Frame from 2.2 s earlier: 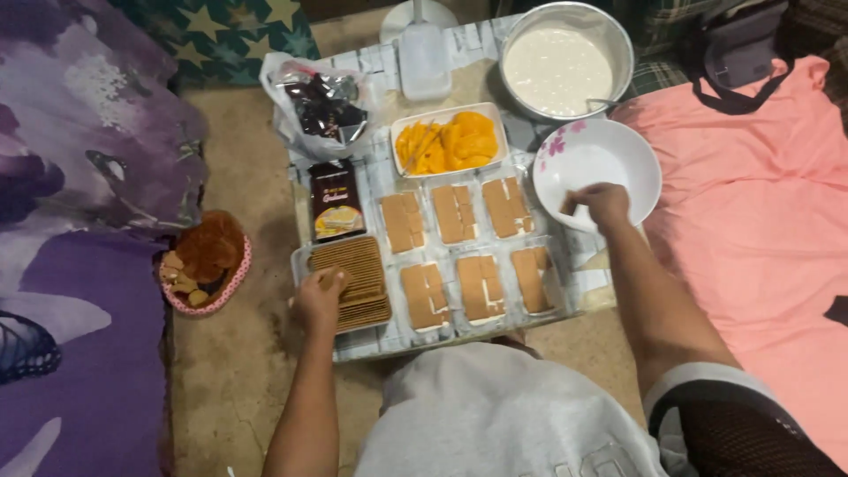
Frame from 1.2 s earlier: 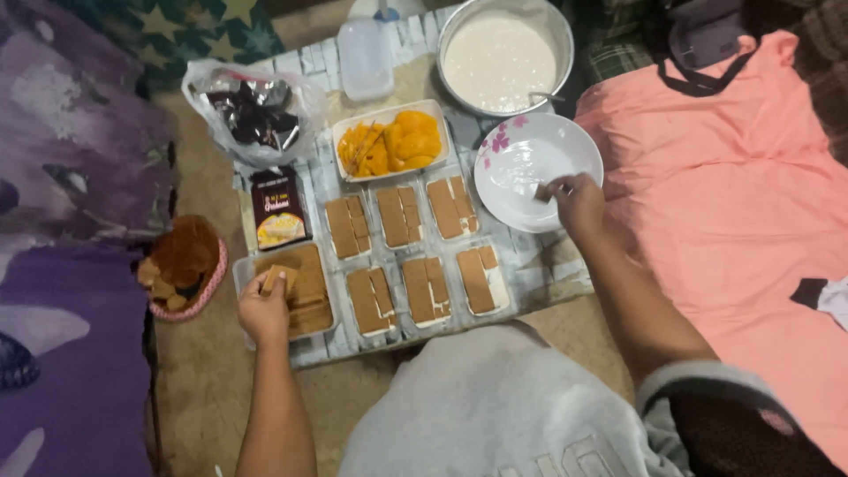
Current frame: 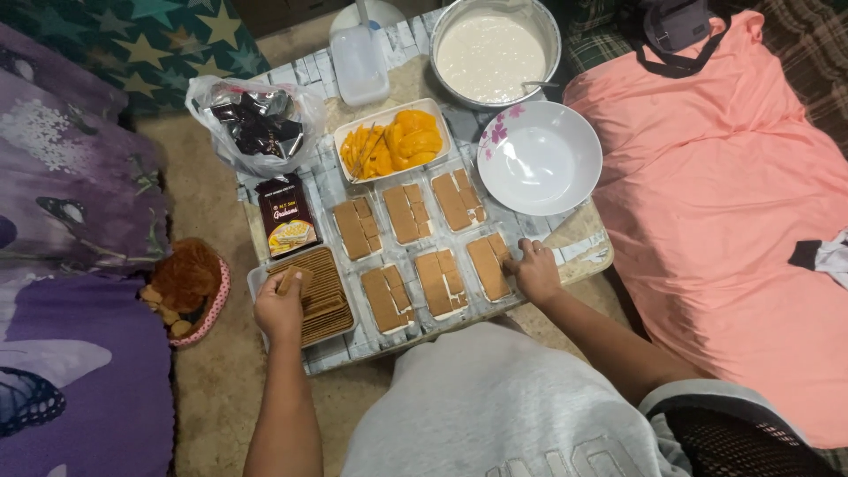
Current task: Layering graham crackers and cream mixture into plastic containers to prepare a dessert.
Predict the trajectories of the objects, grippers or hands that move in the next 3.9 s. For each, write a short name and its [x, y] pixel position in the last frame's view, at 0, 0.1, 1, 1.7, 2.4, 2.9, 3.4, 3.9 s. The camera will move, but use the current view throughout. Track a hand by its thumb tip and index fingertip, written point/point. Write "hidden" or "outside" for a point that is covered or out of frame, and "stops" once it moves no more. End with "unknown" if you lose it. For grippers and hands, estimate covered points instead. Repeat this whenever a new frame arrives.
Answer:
graham cracker: [290, 280] [291, 280] [326, 289] [331, 281] [301, 344] [318, 337] [299, 312] [304, 290]
small graham cracker piece: hidden hidden hidden hidden [431, 249] [406, 247] [399, 262] [363, 279]
left hand: [297, 277]/[287, 276] [298, 276]/[288, 275] [322, 291]/[323, 279] [323, 281]/[317, 278] [296, 337]/[287, 340] [308, 330]/[299, 335] [296, 307]/[286, 303] [307, 280]/[303, 267]
right hand: [513, 263]/[506, 262] [512, 263]/[504, 262] [339, 280]/[337, 271] [345, 271]/[342, 263] [417, 244]/[422, 241] [397, 236]/[403, 233] [389, 254]/[392, 251] [355, 280]/[355, 270]

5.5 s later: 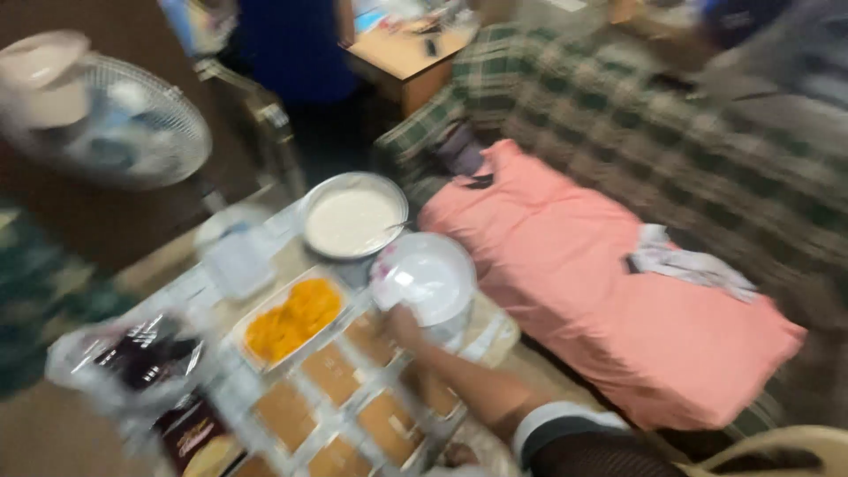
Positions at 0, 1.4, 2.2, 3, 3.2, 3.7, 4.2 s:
left hand: [237, 458]/[232, 452] outside outside outside outside outside outside
right hand: [383, 326]/[382, 322] [453, 376]/[458, 375] [443, 374]/[447, 371] outside outside [458, 382]/[470, 370] [443, 303]/[449, 290]

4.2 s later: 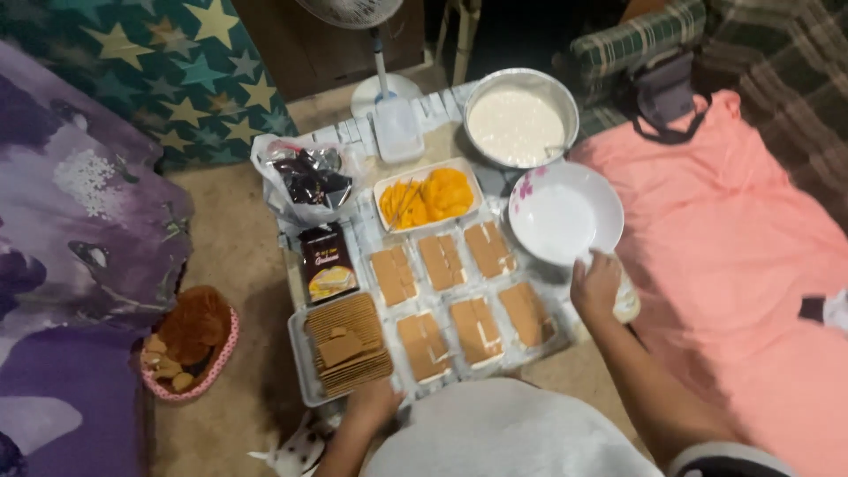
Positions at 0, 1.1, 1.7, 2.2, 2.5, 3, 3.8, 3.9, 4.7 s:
metal bowl of cream: [521, 118] [521, 118] [521, 118] [521, 118] [521, 118] [527, 120] [621, 101] [633, 115] [603, 259]
white bowl with pink flowers: [566, 213] [566, 213] [566, 213] [566, 213] [566, 213] [566, 217] [554, 203] [544, 202] [545, 162]
metal spoon: [558, 150] [564, 141] [552, 149] [553, 154] [557, 150] [562, 142] [656, 143] [670, 160] [631, 306]
left hand: [406, 396]/[391, 394] [395, 316]/[394, 324] [398, 310]/[392, 316] [471, 294]/[469, 290] [504, 211]/[491, 205] [518, 215]/[504, 208] [497, 210]/[488, 206] [490, 206]/[481, 203] [482, 199]/[475, 196]
right hand: [578, 261]/[591, 251] [573, 142]/[575, 146] [564, 149]/[563, 150] [568, 141]/[568, 143] [572, 143]/[576, 145] [570, 135]/[575, 139] [667, 135]/[678, 139] [683, 150]/[695, 157] [647, 298]/[659, 308]

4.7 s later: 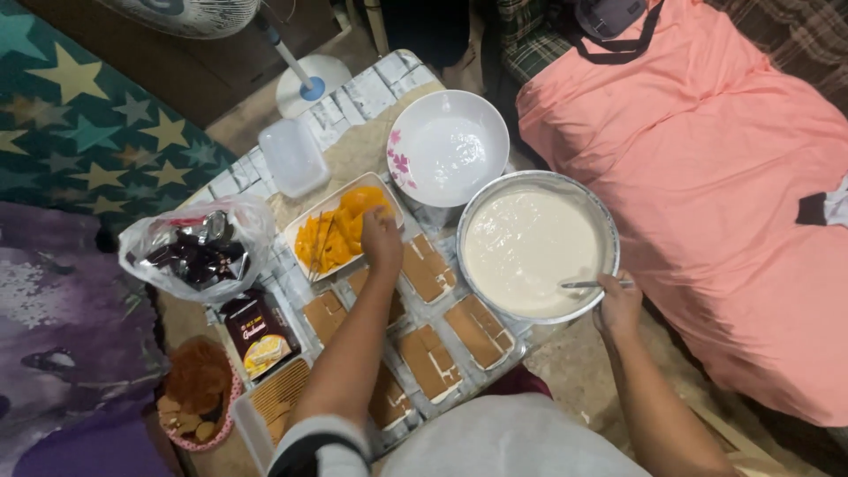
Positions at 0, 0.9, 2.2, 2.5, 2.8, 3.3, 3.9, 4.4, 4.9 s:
left hand: [387, 217]/[381, 213] [401, 420]/[392, 434] [474, 392]/[475, 381] [507, 381]/[501, 371] [499, 375]/[496, 374] [495, 377]/[491, 379] [428, 237]/[431, 242] [451, 206]/[428, 209] [427, 213]/[410, 205]
right hand: [599, 272]/[612, 282] [588, 279]/[597, 279] [582, 263]/[596, 273] [585, 268]/[597, 275] [589, 270]/[597, 282] [590, 261]/[601, 267] [581, 274]/[596, 274] [580, 276]/[579, 283] [590, 280]/[593, 285]

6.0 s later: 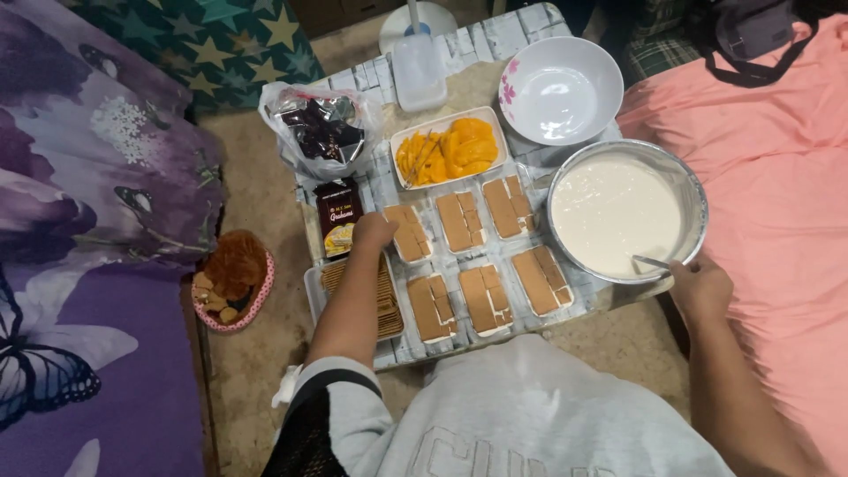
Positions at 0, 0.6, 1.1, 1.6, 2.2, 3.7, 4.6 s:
metal spoon: [652, 262] [625, 246] [672, 205] [575, 208] [679, 231] [605, 216] [539, 256]
clear container layered with crackers: [408, 232] [424, 234] [464, 238] [476, 252] [499, 247] [514, 229] [522, 249]
left hand: [395, 224]/[384, 229] [394, 219]/[396, 223] [427, 226]/[449, 222] [439, 242]/[460, 232] [460, 231]/[482, 222] [497, 217]/[494, 219] [500, 236]/[509, 240]
right hand: [674, 262]/[683, 279] [643, 249]/[647, 251] [699, 202]/[697, 206] [582, 209]/[584, 214] [689, 229]/[689, 233] [636, 232]/[628, 236] [568, 282]/[572, 274]

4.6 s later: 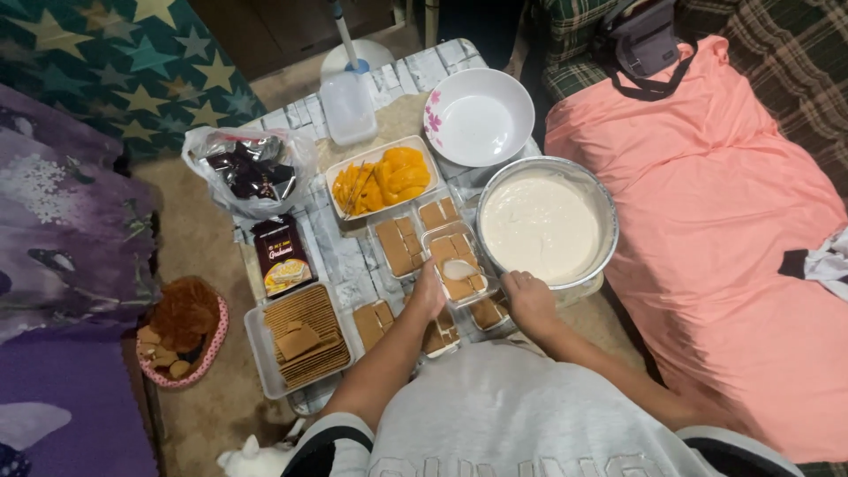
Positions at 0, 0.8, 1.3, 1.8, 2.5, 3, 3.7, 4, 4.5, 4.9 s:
metal spoon: [474, 270] [485, 263] [524, 239] [525, 239] [460, 277] [452, 270] [451, 257] [447, 259] [452, 253] [453, 253]
clear container layered with crackers: [458, 265] [460, 268] [460, 268] [462, 266] [441, 273] [435, 274] [443, 269] [441, 263] stops
left hand: [435, 255]/[447, 258] [435, 255]/[454, 256] [438, 255]/[456, 256] [439, 254]/[456, 255] [415, 255]/[434, 255] [407, 259]/[423, 255] [414, 255]/[425, 255] [414, 252]/[424, 252] stops
right hand: [503, 292]/[506, 284] [524, 279]/[518, 285] [548, 251]/[544, 249] [552, 254]/[544, 260] [500, 281]/[498, 274] [489, 269]/[487, 271] [479, 266]/[478, 263] [474, 279]/[472, 276] stops

